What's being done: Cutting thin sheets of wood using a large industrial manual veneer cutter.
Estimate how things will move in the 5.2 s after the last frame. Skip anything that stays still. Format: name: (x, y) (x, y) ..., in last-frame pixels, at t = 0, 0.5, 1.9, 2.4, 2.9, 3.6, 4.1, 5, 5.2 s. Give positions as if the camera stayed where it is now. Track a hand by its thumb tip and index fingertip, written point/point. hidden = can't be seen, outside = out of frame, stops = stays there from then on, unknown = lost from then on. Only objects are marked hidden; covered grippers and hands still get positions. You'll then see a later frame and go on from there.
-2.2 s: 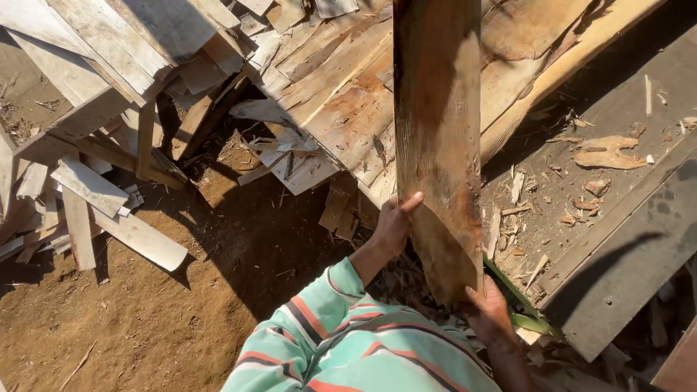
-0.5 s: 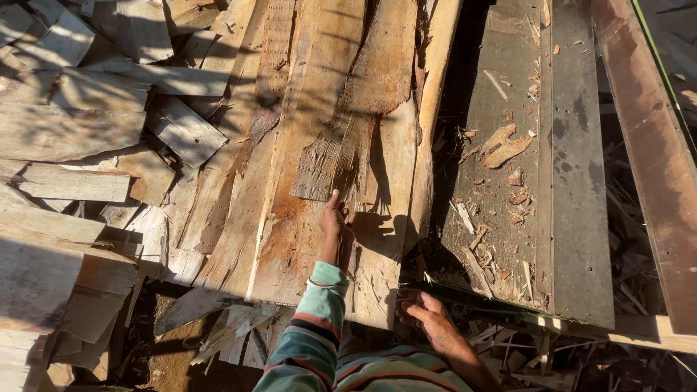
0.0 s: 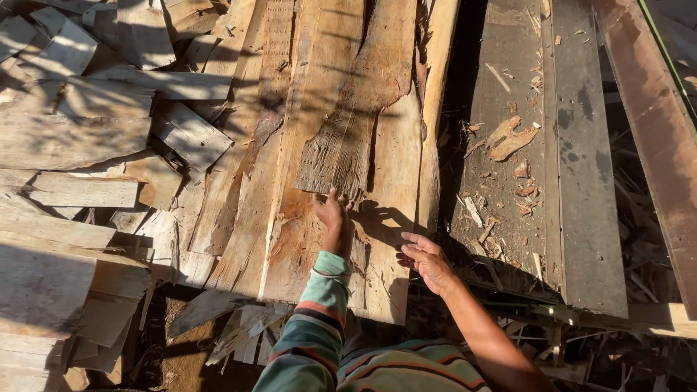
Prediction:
long irregular veneer sheet: (376, 71) (391, 61) (407, 33) (486, 18) (574, 152) outside outside outside outside
left hand: (334, 188)/(316, 191) (334, 179)/(337, 189) (357, 202)/(308, 186) (350, 208)/(313, 182) (412, 208)/(397, 191) (559, 281)/(547, 268) (583, 249)/(567, 250) (628, 176)/(552, 165) (622, 180)/(550, 170)
right hand: (403, 248)/(401, 236) (371, 186)/(380, 183) (368, 151)/(399, 144) (481, 151)/(507, 142) (535, 286)/(526, 278) outside outside/(665, 389) (672, 367)/(689, 347) outside

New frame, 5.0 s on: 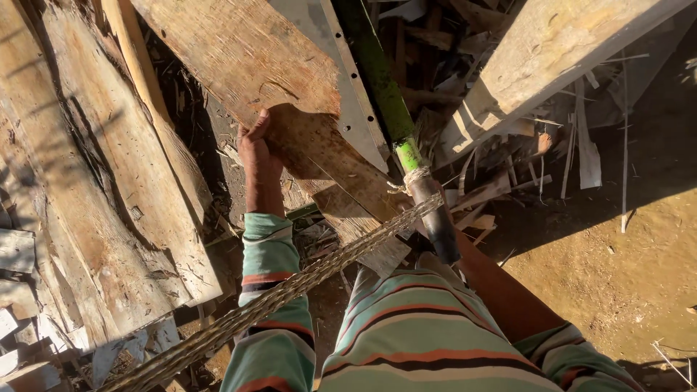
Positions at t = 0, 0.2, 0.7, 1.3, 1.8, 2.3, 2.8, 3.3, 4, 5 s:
long irregular veneer sheet: (256, 71) (247, 70) (251, 66) (175, 110) (188, 163) (211, 130) (230, 128) (222, 155) (242, 161) (271, 123)
green cutter blade arm with handle: (372, 71) (372, 71) (372, 71) (372, 71) (372, 71) (233, 84) (252, 80) (218, 93) (219, 122) (225, 116)
left hand: (263, 113)/(243, 120) (263, 118)/(238, 129) (279, 124)/(265, 120) (239, 160)/(241, 161) (202, 179)/(202, 179) (249, 135)/(253, 138) (226, 144)/(235, 148) (264, 166)/(263, 170) (283, 168)/(283, 167) (300, 187)/(297, 181)
right hand: (413, 211)/(421, 189) (419, 214)/(429, 190) (445, 215)/(444, 203) (461, 192)/(463, 176) (479, 187)/(465, 173) (415, 224)/(415, 185) (406, 219)/(420, 189) (400, 221)/(408, 189) (408, 218)/(413, 175) (405, 223)/(411, 206)

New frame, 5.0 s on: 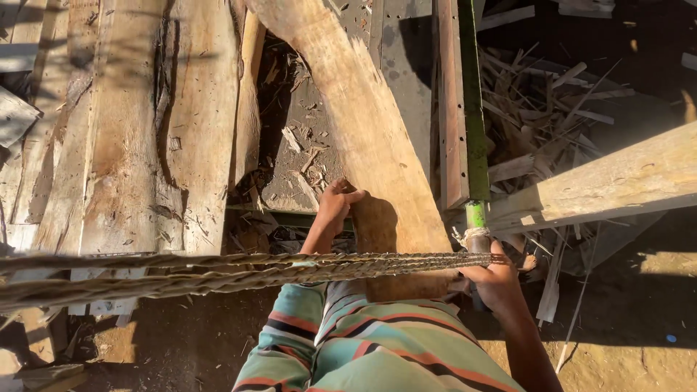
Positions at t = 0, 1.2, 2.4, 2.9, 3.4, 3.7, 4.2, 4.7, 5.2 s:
long irregular veneer sheet: (365, 125) (385, 143) (347, 171) (333, 166) (349, 103) (413, 120) (417, 111) (421, 119) (387, 116)
green cutter blade arm with handle: (463, 103) (461, 100) (449, 109) (444, 112) (486, 84) (478, 80) (464, 98) (465, 103) (484, 105)
left hand: (362, 190)/(358, 184) (300, 237)/(303, 216) (253, 129)/(255, 125) (260, 133)/(261, 123) (274, 164)/(281, 155) (379, 176)/(382, 169) (390, 161)/(387, 153) (394, 161)/(389, 153) (358, 174)/(357, 159)
right hand: (461, 261)/(469, 249) (469, 261)/(474, 248) (468, 259)/(480, 235) (449, 261)/(458, 244) (487, 262)/(486, 240) (477, 255)/(484, 233) (469, 265)/(484, 233) (468, 260)/(483, 237) (469, 257)/(483, 247)

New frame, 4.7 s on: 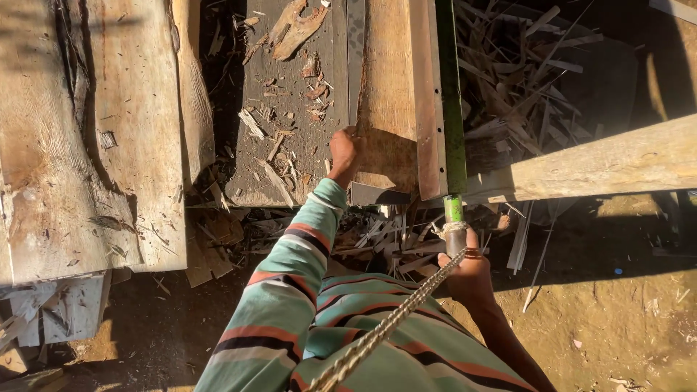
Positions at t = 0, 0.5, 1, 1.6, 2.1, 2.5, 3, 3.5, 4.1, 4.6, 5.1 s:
long irregular veneer sheet: (389, 87) (350, 85) (349, 74) (391, 87) (395, 88) (393, 90) (389, 95) (389, 86) (378, 98) (386, 103) (389, 149)
green cutter blade arm with handle: (441, 98) (450, 99) (466, 90) (465, 86) (468, 95) (435, 104) (458, 109) (437, 96) (464, 97) (467, 107) (470, 128)
narrow veneer offcut strip: hidden hidden hidden hidden hidden hidden hidden hidden (412, 138) (413, 170) (419, 195)
left hand: (360, 137)/(354, 127) (322, 154)/(320, 137) (370, 150)/(364, 138) (372, 153)/(356, 120) (379, 147)/(369, 119) (382, 146)/(371, 117) (380, 153)/(367, 118) (381, 155)/(366, 121) (367, 181)/(359, 140) (378, 169)/(357, 132) (378, 214)/(383, 212)
right hand: (442, 252)/(456, 226) (442, 246)/(456, 234) (454, 256)/(465, 237) (457, 261)/(463, 235) (468, 259)/(477, 228) (424, 247)/(432, 231) (455, 254)/(466, 233) (439, 254)/(453, 243) (454, 250)/(470, 244) (488, 260)/(460, 239) (416, 211)/(422, 216)

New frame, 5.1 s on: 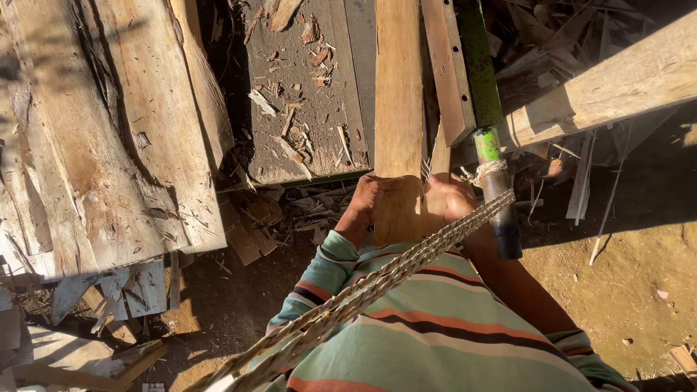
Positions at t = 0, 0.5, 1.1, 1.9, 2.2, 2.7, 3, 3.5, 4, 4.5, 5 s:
long irregular veneer sheet: (399, 114) (402, 116) (400, 117) (402, 113) (399, 106) (400, 116) (364, 100) (283, 139) (278, 101) (292, 99) (250, 105)
green cutter blade arm with handle: (463, 65) (463, 65) (463, 65) (463, 65) (463, 65) (463, 65) (463, 65) (463, 65) (426, 49) (421, 57) (432, 49)
narrow veneer offcut strip: (439, 158) (447, 173) (434, 160) (513, 166) (559, 206) hidden hidden hidden hidden hidden hidden
left hand: (394, 183)/(401, 181) (379, 189)/(405, 183) (406, 176)/(365, 149) (423, 144)/(389, 116) (423, 143)/(387, 116) (395, 194)/(373, 170) (392, 174)/(368, 159) (287, 151)/(287, 156) (283, 113)/(278, 118) (292, 115)/(288, 117) (259, 117)/(257, 126)
right hand: (435, 175)/(446, 180) (451, 172)/(462, 189) (436, 183)/(433, 176) (451, 184)/(448, 184) (492, 230)/(496, 222) (434, 236)/(434, 228) (429, 227)/(436, 227) (453, 187)/(451, 164) (453, 215)/(460, 180) (445, 210)/(450, 196) (446, 216)/(462, 200)

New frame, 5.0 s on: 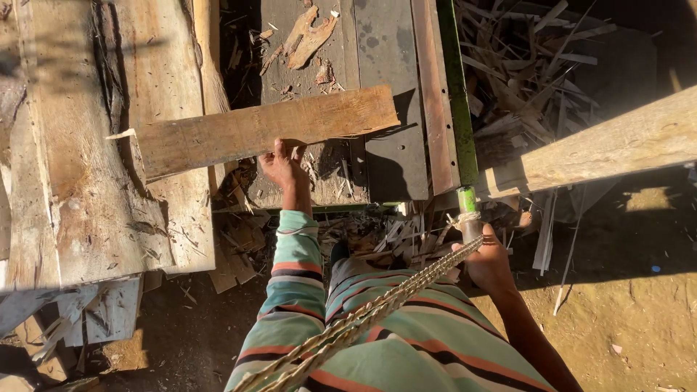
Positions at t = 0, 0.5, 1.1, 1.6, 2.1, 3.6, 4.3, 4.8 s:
long irregular veneer sheet: (267, 128) (271, 139) (312, 158) outside hidden hidden hidden hidden
green cutter blade arm with handle: (444, 96) (445, 65) (455, 87) stops
short wide veneer piece: hidden hidden hidden hidden hidden (465, 130) (435, 109) (304, 149)
left hand: (275, 140)/(271, 149) (268, 156)/(265, 154) (307, 180)/(305, 181) (181, 260)/(191, 240) (392, 230)/(389, 220) (387, 179)/(389, 171) (356, 101)/(376, 112) (279, 174)/(295, 175)
right hand: (454, 245)/(467, 231) (488, 237)/(481, 223) (416, 249)/(423, 244) (299, 226)/(302, 198) (404, 268)/(399, 254) (429, 183)/(433, 183) (498, 143)/(498, 135) (438, 209)/(437, 197)

